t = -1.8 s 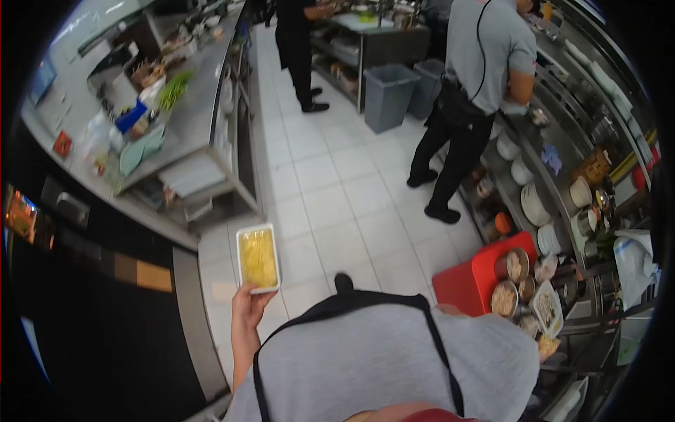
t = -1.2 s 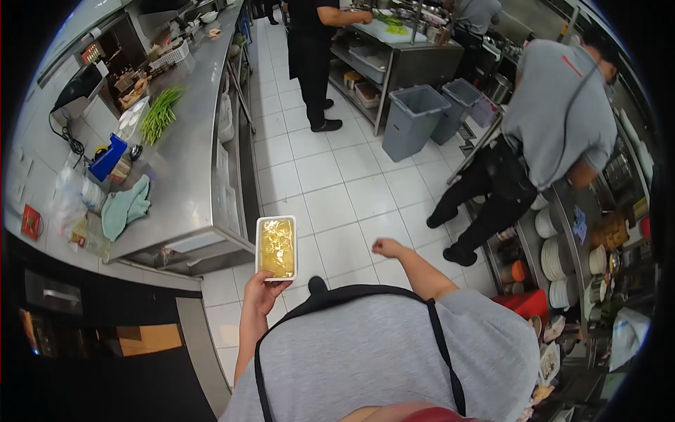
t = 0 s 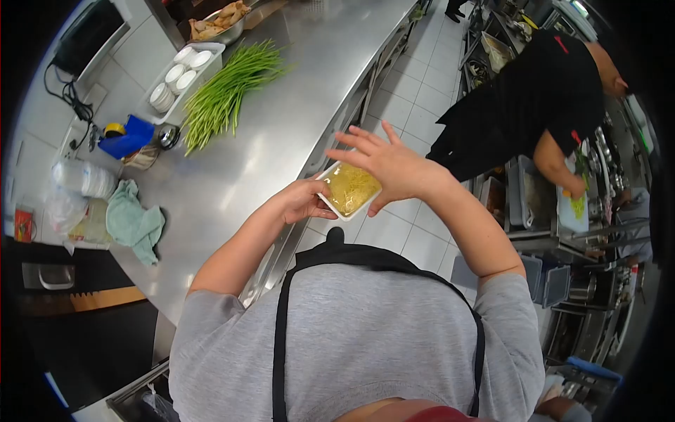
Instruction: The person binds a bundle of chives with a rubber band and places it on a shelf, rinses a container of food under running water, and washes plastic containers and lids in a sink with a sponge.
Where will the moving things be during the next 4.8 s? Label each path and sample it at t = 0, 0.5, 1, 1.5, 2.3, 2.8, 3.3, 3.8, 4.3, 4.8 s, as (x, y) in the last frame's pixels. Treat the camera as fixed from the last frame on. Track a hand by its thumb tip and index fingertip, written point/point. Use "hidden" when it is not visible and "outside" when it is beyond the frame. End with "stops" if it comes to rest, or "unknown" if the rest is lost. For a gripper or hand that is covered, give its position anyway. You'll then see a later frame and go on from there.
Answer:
white rectangular tub of yellow food: (351, 186) (384, 84) (400, 21) outside outside outside outside outside outside outside
peach cleaning cloth: hidden outside outside outside outside outside (380, 3) stops
left hand: (329, 191)/(337, 180) (370, 74)/(376, 79) (382, 7)/(386, 23) outside outside outside outside stops
right hand: (375, 209)/(333, 150) (410, 86)/(374, 52) (417, 26)/(396, 7) outside outside outside outside outside outside outside

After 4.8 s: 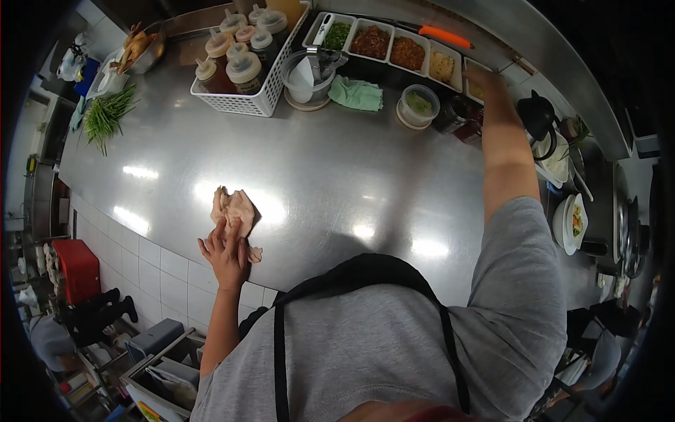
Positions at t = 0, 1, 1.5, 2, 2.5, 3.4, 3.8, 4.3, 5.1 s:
peach cleaning cloth: (234, 212) (292, 174) (294, 171) (294, 171) (294, 171) (294, 171) (294, 171) (294, 171) hidden
clear round plastic container: (419, 104) (418, 105) (339, 175) (339, 222) (310, 209) (228, 272) (186, 281) (136, 278) (88, 272)
beige round lid: (413, 119) (413, 119) (413, 119) (413, 119) (413, 119) (413, 119) (381, 124) (132, 279) (79, 269)
green leaf scraps: (419, 104) (415, 101) (323, 163) (305, 211) (419, 212) (340, 159) hidden hidden (117, 192)
left hand: (242, 239)/(237, 221) (287, 227)/(280, 205) (258, 240)/(279, 206) (296, 282)/(301, 222) (276, 256)/(276, 207) (190, 312)/(203, 277) (150, 323)/(163, 287) (116, 306)/(120, 283) (77, 281)/(80, 268)
right hand: (459, 72)/(480, 68) (414, 140)/(416, 124) (358, 261)/(352, 252) (335, 301)/(325, 293) (443, 248)/(430, 262) (311, 188)/(319, 153) (372, 134)/(378, 129) (147, 282)/(142, 283) (97, 217)/(95, 212)

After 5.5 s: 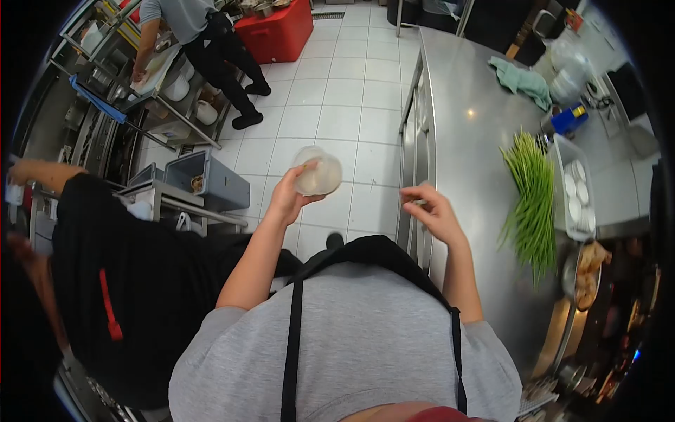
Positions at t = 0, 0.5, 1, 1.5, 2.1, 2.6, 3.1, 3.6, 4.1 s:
clear round plastic container: (313, 171) (279, 64) (306, 16) (298, 2) outside outside outside outside outside
beige round lid: (324, 175) (283, 58) (310, 10) outside outside outside outside outside outside
green leaf scraps: (420, 203) hidden hidden hidden hidden outside hidden hidden hidden
left hand: (301, 166)/(318, 162) (269, 64)/(282, 63) (301, 14)/(308, 17) outside/(298, 3) outside outside outside outside outside
right hand: (407, 207)/(405, 194) (385, 123)/(383, 122) (394, 78)/(396, 79) (383, 15)/(383, 15) (396, 10)/(398, 11) outside outside outside outside

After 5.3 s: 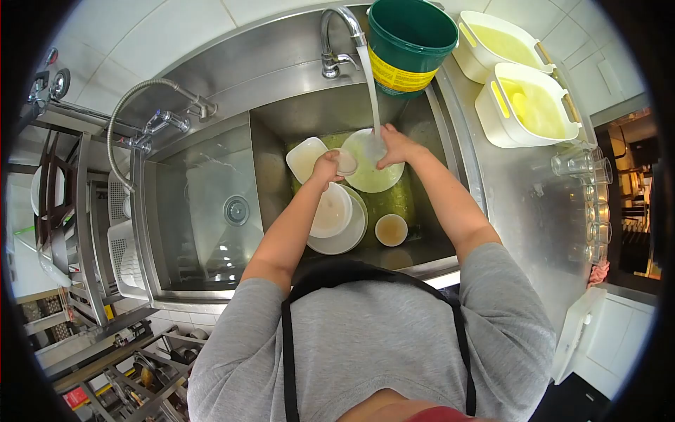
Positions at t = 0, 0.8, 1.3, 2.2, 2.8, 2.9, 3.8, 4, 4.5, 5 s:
clear round plastic container: (374, 149) (372, 129) (378, 132) (371, 130) (375, 133) (375, 132) (364, 145) (352, 150) (323, 157) (316, 146)
beige round lid: (343, 161) (360, 153) (361, 148) (351, 151) (344, 154) (339, 157) (348, 173) (338, 180) (322, 195) (318, 189)
left hand: (341, 160)/(338, 151) (364, 143)/(364, 137) (357, 139)/(357, 128) (380, 126)/(383, 130) (335, 143)/(335, 132) (330, 143)/(331, 132) (354, 148)/(350, 148) (339, 153)/(336, 152) (318, 155)/(308, 156) (309, 142)/(311, 156)
right hand: (379, 164)/(378, 127) (378, 114)/(368, 125) (388, 118)/(389, 114) (370, 142)/(380, 126) (386, 119)/(392, 128) (388, 118)/(390, 128) (414, 49)/(398, 37) (419, 60)/(406, 54) (405, 58)/(401, 53) (400, 3)/outside

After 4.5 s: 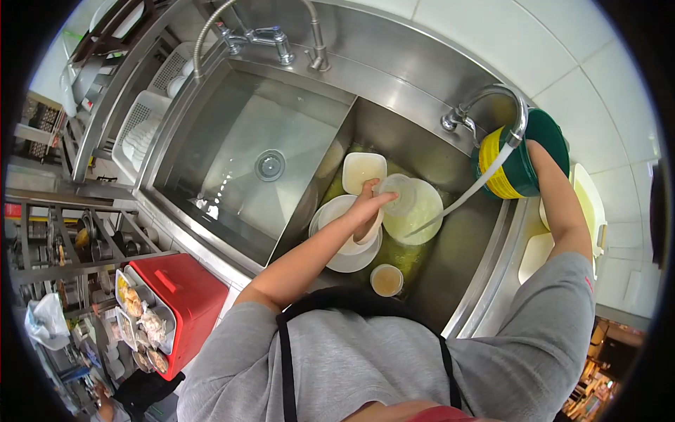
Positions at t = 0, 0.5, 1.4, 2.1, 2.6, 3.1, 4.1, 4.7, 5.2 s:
clear round plastic container: (397, 194) (400, 183) (397, 220) (367, 194) (368, 191) (383, 189) (393, 193) (389, 206) (379, 175)
beige round lid: (370, 225) (373, 218) (333, 253) (327, 224) (322, 223) (339, 220) (344, 233) (328, 222) (325, 214)
blue-grey mesh sponge: hidden (540, 135) (407, 239) (366, 201) (367, 193) (382, 214) (394, 211) (386, 214) (431, 212)
chrome tap lever: (467, 122) (467, 122) (467, 122) (467, 122) (473, 125) (485, 141) stops
left hand: (397, 192)/(381, 181) (402, 179)/(386, 183) (390, 251)/(383, 199) (342, 176)/(367, 190) (335, 173)/(359, 187) (373, 166)/(383, 186) (394, 184)/(391, 180) (396, 194)/(402, 179) (374, 169)/(388, 137)
right hand: (516, 168)/(513, 159) (549, 125)/(552, 112) (411, 245)/(421, 215) (389, 198)/(401, 183) (487, 120)/(489, 115) (365, 229)/(382, 197) (398, 208)/(404, 185) (378, 225)/(383, 209) (447, 223)/(444, 208)

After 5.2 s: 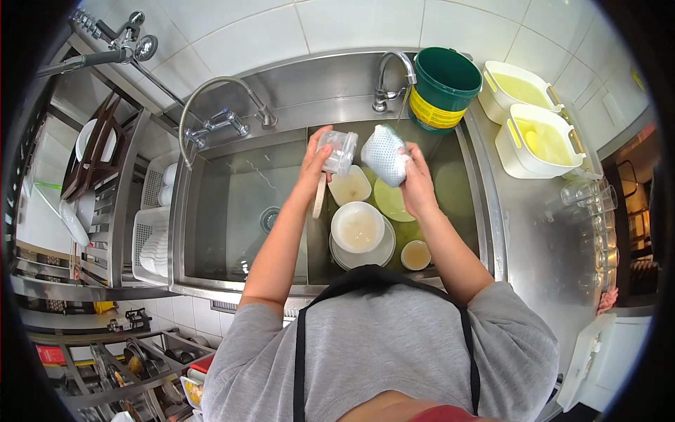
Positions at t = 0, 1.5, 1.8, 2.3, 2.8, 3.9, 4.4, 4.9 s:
clear round plastic container: (337, 151) (377, 158) (372, 162) (383, 162) (385, 150) (375, 157) (378, 156) (379, 162)
beige round lid: (320, 195) (333, 203) (328, 199) (339, 202) (341, 198) (340, 206) (362, 211) (370, 215)
blue-grey mesh sponge: (385, 154) (387, 146) (382, 153) (380, 160) (386, 147) (419, 139) (397, 150) (394, 147)
left hand: (330, 146)/(330, 128) (384, 162)/(372, 131) (380, 172)/(370, 130) (390, 171)/(378, 133) (390, 152)/(377, 137) (370, 161)/(364, 158) (369, 155)/(370, 159) (364, 158)/(368, 164)
right hand: (398, 153)/(392, 147) (382, 154)/(381, 134) (381, 160)/(377, 147) (380, 159)/(377, 148) (387, 153)/(386, 142) (421, 141)/(421, 127) (412, 138)/(390, 137) (397, 141)/(398, 137)

